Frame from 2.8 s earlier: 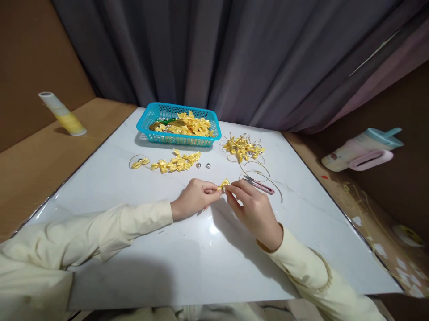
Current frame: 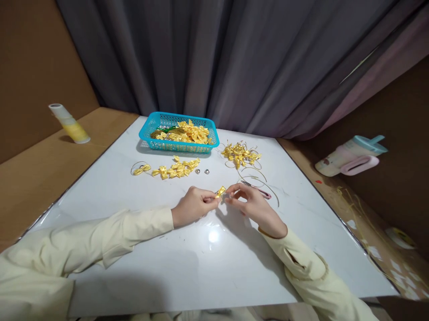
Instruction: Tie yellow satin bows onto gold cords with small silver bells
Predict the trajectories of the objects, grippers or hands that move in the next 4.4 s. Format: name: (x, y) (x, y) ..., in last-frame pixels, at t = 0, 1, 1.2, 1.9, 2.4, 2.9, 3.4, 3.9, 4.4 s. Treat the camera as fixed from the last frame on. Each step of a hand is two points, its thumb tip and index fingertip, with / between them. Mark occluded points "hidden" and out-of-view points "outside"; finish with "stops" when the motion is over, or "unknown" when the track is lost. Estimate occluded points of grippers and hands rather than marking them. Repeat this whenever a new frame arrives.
right hand: (226, 198)/(226, 195) (226, 200)/(227, 201) (227, 199)/(224, 200) (227, 198)/(220, 197) (227, 197)/(221, 199) (228, 198)/(222, 199) (228, 199)/(222, 199) (227, 200)/(224, 203) (228, 199)/(223, 203)

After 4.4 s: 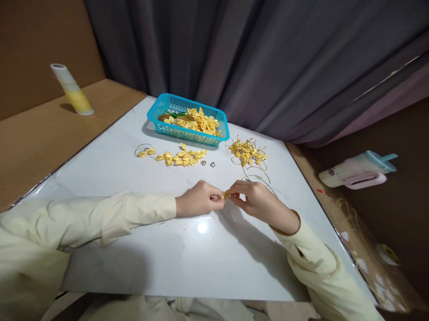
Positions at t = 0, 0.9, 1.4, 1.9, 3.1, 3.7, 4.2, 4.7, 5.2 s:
yellow satin bow with gold cord and silver bell: (225, 194) (224, 202) stops
right hand: (232, 195)/(226, 199) (233, 198)/(227, 206) (234, 201)/(228, 205) (236, 200)/(227, 204) (237, 202)/(227, 205) (236, 201)/(227, 207) (234, 201)/(226, 208) (235, 202)/(228, 209) (235, 203)/(232, 211)

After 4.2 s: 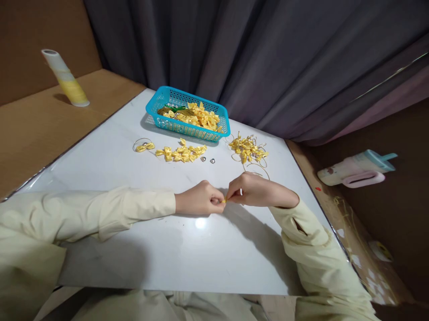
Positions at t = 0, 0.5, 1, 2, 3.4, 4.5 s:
yellow satin bow with gold cord and silver bell: (225, 200) (227, 196) (226, 197) (225, 201) (225, 189) (224, 184)
left hand: (221, 205)/(209, 203) (220, 203)/(209, 201) (221, 203)/(209, 200) (219, 207)/(209, 204) (220, 196)/(207, 200) (221, 191)/(216, 199)
right hand: (234, 197)/(226, 205) (235, 198)/(227, 205) (235, 200)/(232, 207) (237, 201)/(226, 207) (229, 196)/(224, 198) (221, 201)/(224, 202)

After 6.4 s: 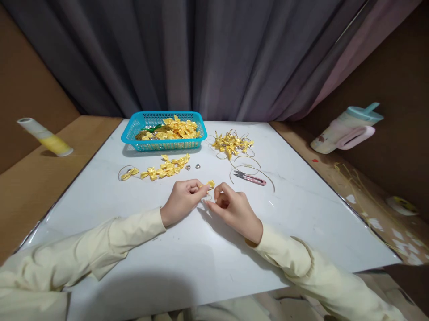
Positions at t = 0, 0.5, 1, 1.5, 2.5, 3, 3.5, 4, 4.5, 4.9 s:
yellow satin bow with gold cord and silver bell: (210, 185) (212, 187) (210, 198) (211, 203) (215, 203) (217, 202) (213, 202) (213, 197) (214, 193) (214, 185)
left hand: (211, 186)/(204, 197) (212, 188)/(205, 199) (211, 200)/(203, 211) (215, 206)/(205, 217) (213, 206)/(200, 212) (215, 205)/(205, 213) (214, 204)/(205, 214) (215, 199)/(208, 209) (216, 196)/(209, 206) (214, 186)/(213, 196)
right hand: (207, 203)/(218, 200) (209, 199)/(213, 199) (213, 192)/(217, 181) (212, 198)/(214, 180) (212, 194)/(218, 179) (214, 192)/(223, 178) (214, 195)/(219, 180) (216, 190)/(224, 177) (216, 183)/(224, 177) (214, 190)/(228, 203)

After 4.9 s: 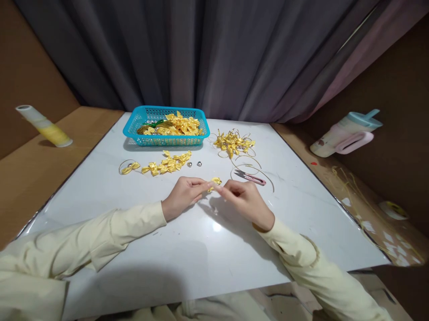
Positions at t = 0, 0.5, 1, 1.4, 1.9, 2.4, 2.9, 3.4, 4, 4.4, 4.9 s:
yellow satin bow with gold cord and silver bell: (215, 183) (215, 182) (218, 189) (216, 202) (214, 200) (217, 199) (213, 202) (217, 199) (222, 198) (219, 193) (214, 206)
left hand: (215, 184)/(214, 193) (216, 185)/(214, 196) (215, 194)/(209, 207) (215, 204)/(203, 215) (215, 203)/(203, 212) (215, 202)/(204, 213) (208, 208)/(205, 213) (213, 205)/(207, 211) (220, 195)/(216, 209) (218, 190)/(213, 202) (218, 199)/(221, 197)
right hand: (216, 187)/(229, 201) (213, 194)/(215, 205) (221, 186)/(231, 186) (215, 196)/(224, 181) (216, 195)/(227, 180) (222, 188)/(234, 176) (229, 180)/(244, 169) (232, 175)/(247, 167) (231, 170)/(236, 161) (232, 170)/(236, 161) (220, 173)/(224, 164)

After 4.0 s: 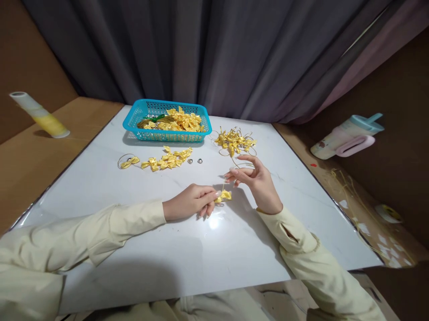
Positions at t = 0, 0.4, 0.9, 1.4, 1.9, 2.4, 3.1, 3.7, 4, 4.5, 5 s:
yellow satin bow with gold cord and silver bell: (223, 196) (220, 192) (215, 204) (219, 204) (218, 201) (220, 194) (218, 193) (218, 191) stops
pink-handled thread snips: hidden hidden hidden (251, 176) (259, 176) (238, 194) (233, 195) (229, 193) stops
left hand: (221, 193)/(216, 207) (219, 188)/(214, 199) (219, 197)/(222, 195) (222, 197)/(224, 203) (220, 191)/(224, 198) (221, 188)/(226, 190) (221, 187)/(227, 188) (221, 187)/(227, 189) (220, 186)/(227, 189) stops
right hand: (233, 168)/(239, 160) (234, 169)/(238, 160) (222, 171)/(226, 162) (248, 175)/(251, 173) (262, 179)/(259, 180) (238, 198)/(240, 202) (233, 196)/(234, 206) (225, 195)/(225, 201) (225, 195)/(225, 201) (226, 195)/(227, 203) (224, 195)/(224, 200)

